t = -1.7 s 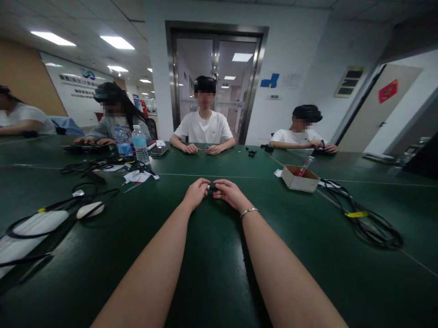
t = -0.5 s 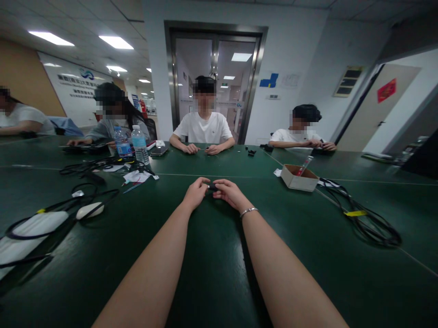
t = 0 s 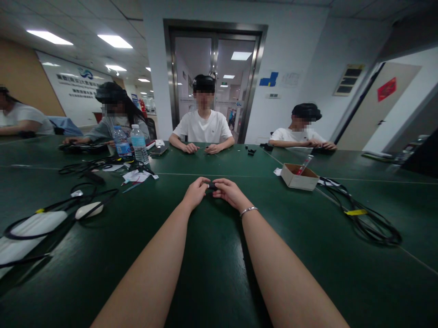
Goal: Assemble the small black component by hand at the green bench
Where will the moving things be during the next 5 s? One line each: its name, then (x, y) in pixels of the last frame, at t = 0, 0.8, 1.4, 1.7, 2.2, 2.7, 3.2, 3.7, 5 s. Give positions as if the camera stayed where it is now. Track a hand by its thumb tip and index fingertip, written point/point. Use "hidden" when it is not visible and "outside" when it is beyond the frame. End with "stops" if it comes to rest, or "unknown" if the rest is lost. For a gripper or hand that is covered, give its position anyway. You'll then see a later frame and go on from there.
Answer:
left hand: (206, 185)/(210, 182) (207, 183)/(210, 183) (206, 183)/(210, 183) (204, 184)/(208, 181) (204, 183)/(209, 184) (206, 181)/(210, 184) (206, 181)/(209, 182) (206, 182)/(209, 183) (207, 178)/(205, 193)

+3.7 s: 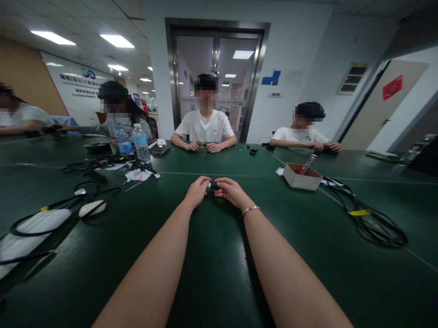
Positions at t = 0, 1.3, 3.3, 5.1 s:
left hand: (208, 181)/(211, 182) (208, 177)/(207, 192) unknown

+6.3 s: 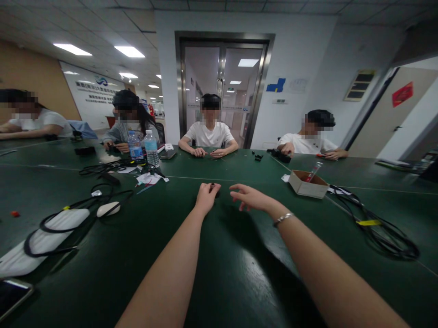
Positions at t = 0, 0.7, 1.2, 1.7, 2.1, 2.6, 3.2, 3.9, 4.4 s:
small black plastic component: (212, 187) (224, 191) (225, 193) (224, 194) stops
tiny silver-white insert: hidden (208, 183) (218, 191) (220, 190) (219, 190) (219, 191) hidden hidden hidden
left hand: (218, 186)/(220, 187) (213, 183)/(212, 180) (219, 189)/(217, 185) (223, 192)/(221, 188) (224, 193)/(222, 190) (224, 194)/(222, 191) (224, 191)/(222, 193) (222, 188)/(219, 195) (220, 188)/(218, 195)
right hand: (229, 193)/(227, 190) (222, 189)/(223, 186) (222, 187)/(224, 188) (220, 190)/(222, 188) (220, 191)/(222, 188) (220, 193)/(218, 188) (220, 188)/(217, 185) stops

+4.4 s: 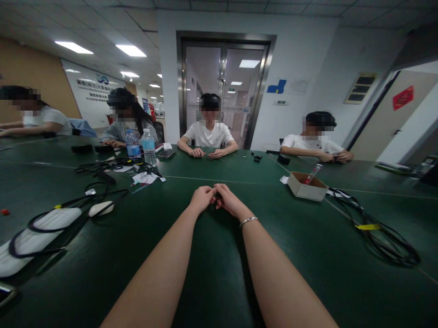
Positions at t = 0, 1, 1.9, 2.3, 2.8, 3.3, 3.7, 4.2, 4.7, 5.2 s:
left hand: (217, 188)/(215, 196) (216, 189)/(215, 187) stops

